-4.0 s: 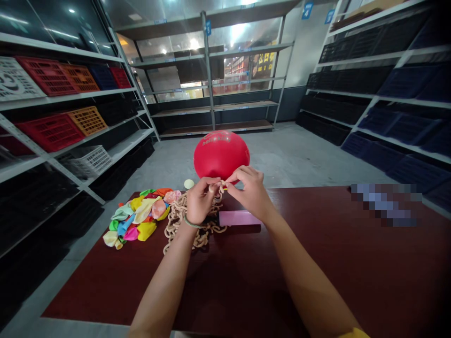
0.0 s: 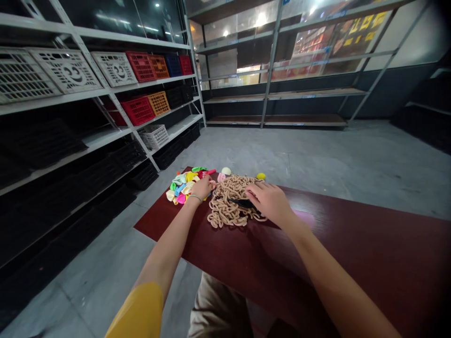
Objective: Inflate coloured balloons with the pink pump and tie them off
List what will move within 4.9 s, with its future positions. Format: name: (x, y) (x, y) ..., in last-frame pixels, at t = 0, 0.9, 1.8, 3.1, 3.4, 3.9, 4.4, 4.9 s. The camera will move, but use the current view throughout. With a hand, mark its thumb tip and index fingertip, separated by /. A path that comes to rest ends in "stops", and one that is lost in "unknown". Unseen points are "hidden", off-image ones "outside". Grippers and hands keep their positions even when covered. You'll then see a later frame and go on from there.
peach balloon: (210, 181) (232, 176) (248, 186) (264, 187) (238, 184) (214, 178) (217, 179) (220, 180)
pink hand pump: (302, 219) (302, 219) (302, 219) (302, 219) (302, 219) (288, 206) (278, 210) (279, 210)
left hand: (212, 183)/(211, 182) (232, 168)/(234, 173) (249, 183)/(250, 184) (262, 193)/(264, 200) (244, 182)/(246, 179) (229, 175)/(223, 170) (230, 176)/(223, 170) (233, 177)/(224, 170)
right hand: (249, 192)/(248, 193) (255, 184)/(254, 184) (253, 190)/(255, 190) (279, 177)/(277, 169) (281, 204)/(278, 195) (294, 218)/(294, 201) (285, 221)/(286, 204) (285, 221)/(287, 204)

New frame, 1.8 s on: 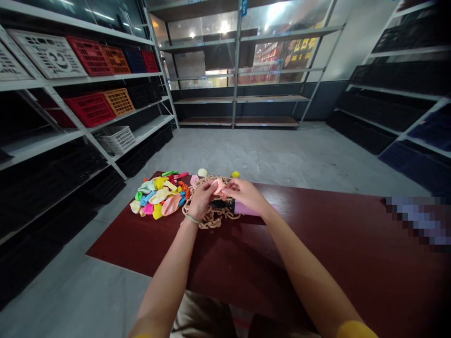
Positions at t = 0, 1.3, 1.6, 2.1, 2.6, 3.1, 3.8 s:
peach balloon: (218, 187) (233, 186) (209, 185) (184, 182) (188, 182) (191, 183) (200, 185)
pink hand pump: (242, 207) (242, 207) (242, 207) (251, 202) (241, 207) stops
left hand: (219, 183)/(221, 184) (231, 192)/(234, 199) (215, 183)/(217, 179) (199, 177)/(193, 172) (200, 178)/(194, 173) (203, 178)/(195, 172) (216, 182)/(209, 173)
right hand: (224, 190)/(226, 190) (246, 174)/(244, 167) (250, 200)/(248, 192) (261, 211)/(261, 196) (255, 216)/(254, 200) stops

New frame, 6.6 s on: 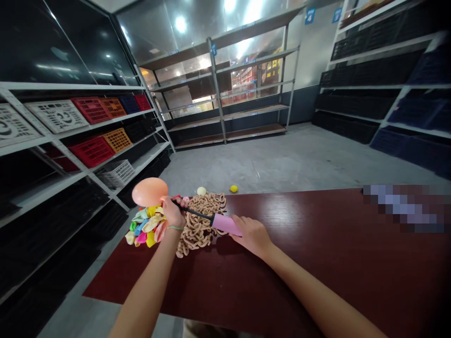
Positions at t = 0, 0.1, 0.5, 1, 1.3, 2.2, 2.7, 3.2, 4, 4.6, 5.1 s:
peach balloon: (149, 192) (142, 191) (177, 195) (150, 218) (166, 193) (151, 213) (155, 201) (141, 225) (137, 227) (131, 232) (160, 194)
pink hand pump: (224, 223) (224, 223) (229, 219) (240, 211) (230, 215) (232, 215) (228, 219) (250, 211) (240, 214) (244, 209) (231, 217)
left hand: (172, 194)/(174, 200) (165, 191)/(167, 198) (200, 200)/(201, 205) (177, 202)/(179, 208) (194, 201)/(195, 206) (185, 202)/(187, 209) (191, 203)/(193, 212) (184, 202)/(185, 210) (184, 204)/(184, 209) (175, 202)/(176, 208) (192, 198)/(195, 205)
right hand: (232, 232)/(232, 218) (232, 231)/(232, 218) (237, 228)/(236, 214) (254, 215)/(248, 203) (241, 222)/(238, 207) (249, 220)/(242, 206) (244, 223)/(239, 211) (263, 213)/(261, 202) (255, 218)/(253, 207) (261, 214)/(257, 203) (249, 223)/(245, 211)

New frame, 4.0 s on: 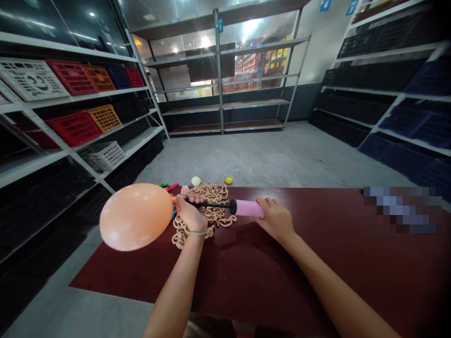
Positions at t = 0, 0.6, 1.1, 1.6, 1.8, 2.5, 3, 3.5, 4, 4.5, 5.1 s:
peach balloon: (136, 217) (129, 222) (162, 181) (155, 184) (174, 172) (158, 179) (140, 203) (132, 215) (151, 187) (127, 225) (122, 222)
pink hand pump: (247, 207) (252, 203) (236, 210) (236, 210) (236, 209) (235, 211) (241, 210) (254, 205) (231, 210) (234, 206) (245, 203)
left hand: (189, 194)/(188, 200) (179, 191)/(179, 197) (197, 188)/(199, 195) (195, 186)/(198, 193) (198, 191)/(201, 196) (196, 191)/(199, 198) (184, 191)/(192, 200) (180, 191)/(186, 197) (192, 192)/(195, 197) (177, 191)/(181, 199) (174, 192)/(176, 197)
right hand: (260, 212)/(258, 201) (265, 208)/(262, 198) (253, 216)/(249, 205) (248, 217)/(247, 202) (250, 217)/(248, 205) (251, 219)/(247, 207) (255, 217)/(252, 201) (267, 208)/(265, 198) (246, 219)/(245, 206) (251, 213)/(249, 200) (261, 207)/(258, 197)

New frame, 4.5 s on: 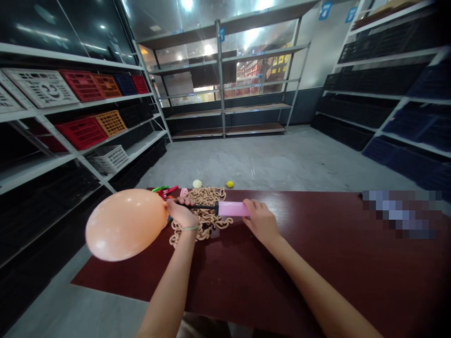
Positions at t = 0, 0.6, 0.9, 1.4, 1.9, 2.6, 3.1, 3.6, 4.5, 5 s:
peach balloon: (127, 224) (122, 221) (142, 190) (127, 224) (131, 199) (137, 191) (135, 199) (130, 217) (135, 200) (138, 192)
pink hand pump: (230, 208) (241, 205) (230, 211) (238, 207) (242, 207) (237, 209) (226, 214) (248, 206) (241, 207) (242, 206)
left hand: (175, 193)/(179, 200) (173, 194)/(174, 199) (191, 192)/(197, 200) (178, 193)/(184, 200) (185, 192)/(189, 198) (183, 189)/(187, 198) (187, 193)/(195, 201) (181, 192)/(186, 199) unknown
right hand: (247, 215)/(245, 203) (257, 210)/(255, 200) (241, 220)/(239, 209) (253, 213)/(251, 202) (258, 210)/(255, 201) (252, 213)/(251, 204) (238, 221)/(239, 210) (262, 209)/(260, 202) (251, 213)/(251, 203) (255, 210)/(254, 199)

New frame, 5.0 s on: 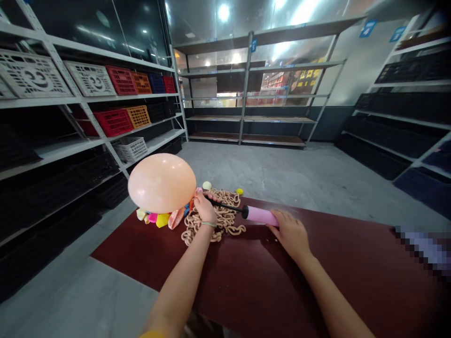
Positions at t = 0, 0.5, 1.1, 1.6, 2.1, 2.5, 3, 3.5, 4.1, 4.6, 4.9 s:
peach balloon: (162, 183) (164, 189) (147, 220) (159, 195) (147, 171) (219, 171) (238, 174) (231, 175) (248, 187) (247, 186) (256, 186)
pink hand pump: (259, 215) (243, 219) (248, 219) (245, 218) (247, 223) (245, 228) stops
left hand: (200, 189)/(206, 194) (210, 190)/(215, 198) (199, 191)/(205, 198) (206, 189)/(213, 196) (196, 184)/(198, 192) (221, 203)/(222, 213) (227, 209)/(227, 216) (230, 211)/(231, 216) (232, 212)/(231, 215) (231, 208)/(232, 217) (227, 203)/(228, 213)
right hand: (271, 222)/(271, 211) (252, 231)/(252, 215) (259, 229)/(259, 215) (252, 230)/(253, 213) (261, 231)/(256, 216) (259, 235)/(251, 219) (257, 231)/(254, 217) (235, 214)/(212, 207) (236, 210)/(223, 203) (234, 206)/(225, 201) (237, 205)/(225, 200)

